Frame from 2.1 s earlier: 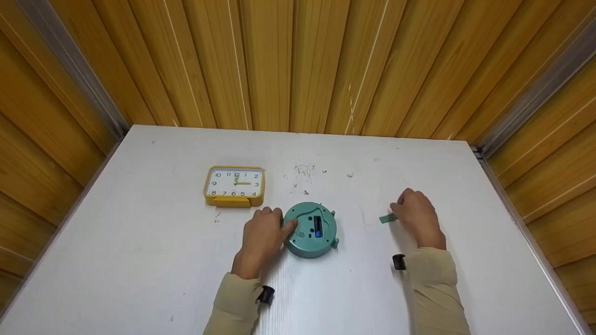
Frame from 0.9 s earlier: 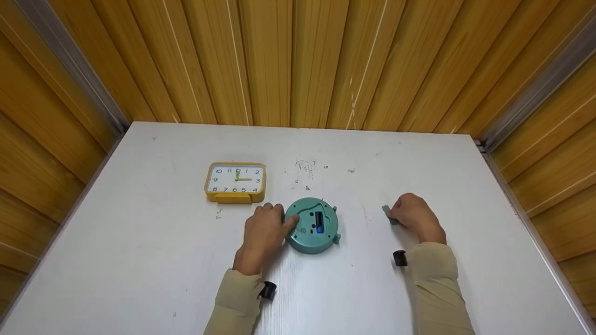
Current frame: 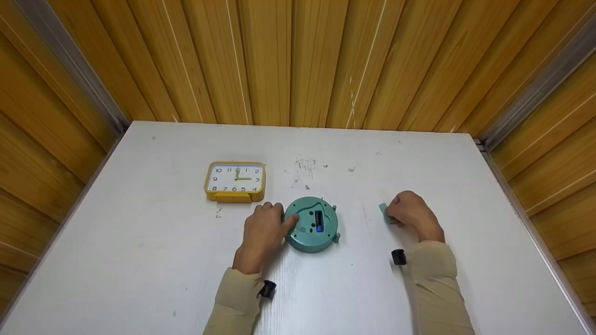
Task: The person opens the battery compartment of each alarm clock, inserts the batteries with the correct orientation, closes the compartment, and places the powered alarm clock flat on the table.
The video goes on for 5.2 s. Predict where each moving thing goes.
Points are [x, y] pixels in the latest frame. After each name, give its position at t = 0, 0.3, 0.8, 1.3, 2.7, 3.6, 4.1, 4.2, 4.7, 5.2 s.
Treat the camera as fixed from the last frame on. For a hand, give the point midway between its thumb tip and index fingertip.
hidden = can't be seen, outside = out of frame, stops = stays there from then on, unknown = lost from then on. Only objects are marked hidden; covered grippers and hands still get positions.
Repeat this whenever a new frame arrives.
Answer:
teal battery cover: [386, 213] [383, 208] [373, 212] [374, 215] [367, 213] [369, 215] [366, 210] [365, 210] [364, 208] [358, 205]
right hand: [396, 216] [392, 210] [385, 218] [383, 218] [379, 217] [378, 218] [377, 213] [377, 213] [375, 210] [367, 208]

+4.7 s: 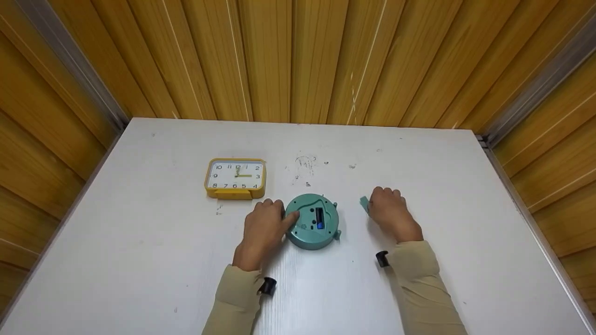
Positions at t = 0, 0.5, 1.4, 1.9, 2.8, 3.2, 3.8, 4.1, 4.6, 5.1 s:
teal battery cover: [365, 205] [359, 202] [336, 206] [331, 215] [321, 217] stops
right hand: [376, 207] [368, 205] [348, 210] [339, 214] [331, 214] stops

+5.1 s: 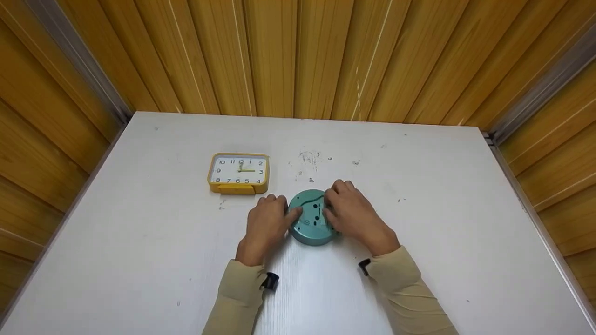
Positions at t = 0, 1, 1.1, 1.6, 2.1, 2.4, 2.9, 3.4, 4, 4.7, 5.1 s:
teal battery cover: [323, 215] [323, 215] [323, 215] [323, 215] [324, 216] [323, 215] [323, 213] [323, 213] [323, 213] [329, 209] [328, 199]
right hand: [330, 210] [330, 211] [330, 210] [329, 211] [330, 210] [332, 209] [346, 206] [343, 205] [343, 206] [347, 203] [349, 202]

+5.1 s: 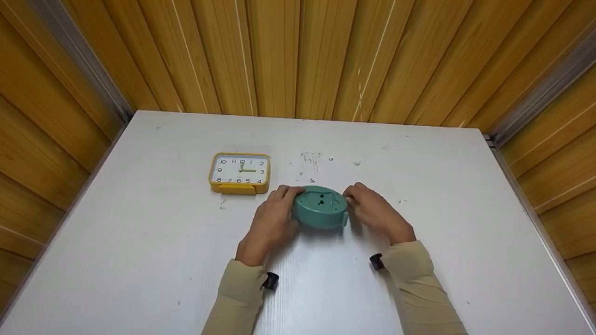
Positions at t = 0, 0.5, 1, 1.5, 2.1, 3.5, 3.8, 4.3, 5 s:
round teal alarm clock: [320, 207] [317, 202] [316, 199] [315, 193] [314, 192] [313, 205] stops
left hand: [303, 208] [301, 208] [299, 202] [300, 195] [297, 189] [299, 201] [300, 203] [297, 215] [304, 208]
right hand: [350, 203] [346, 198] [344, 200] [343, 197] [343, 197] [341, 212] [344, 210] [342, 197] [349, 210]

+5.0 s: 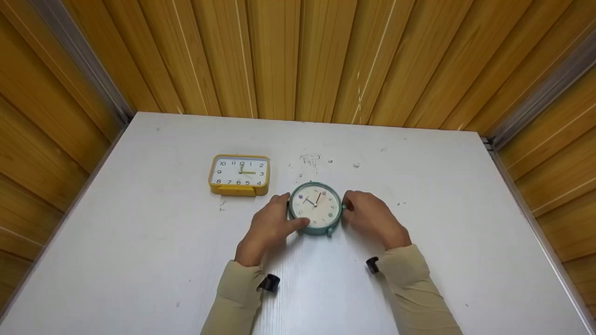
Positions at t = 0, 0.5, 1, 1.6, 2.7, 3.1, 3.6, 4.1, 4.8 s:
round teal alarm clock: [315, 207] [316, 206] [320, 203] [324, 203] [322, 194] [321, 189] [320, 180] [318, 169] [319, 167]
left hand: [303, 210] [303, 216] [306, 210] [308, 210] [312, 218] [310, 210] [308, 200] [307, 189] [308, 186]
right hand: [348, 213] [342, 206] [343, 211] [348, 222] [344, 220] [343, 214] [341, 203] [339, 192] [338, 190]

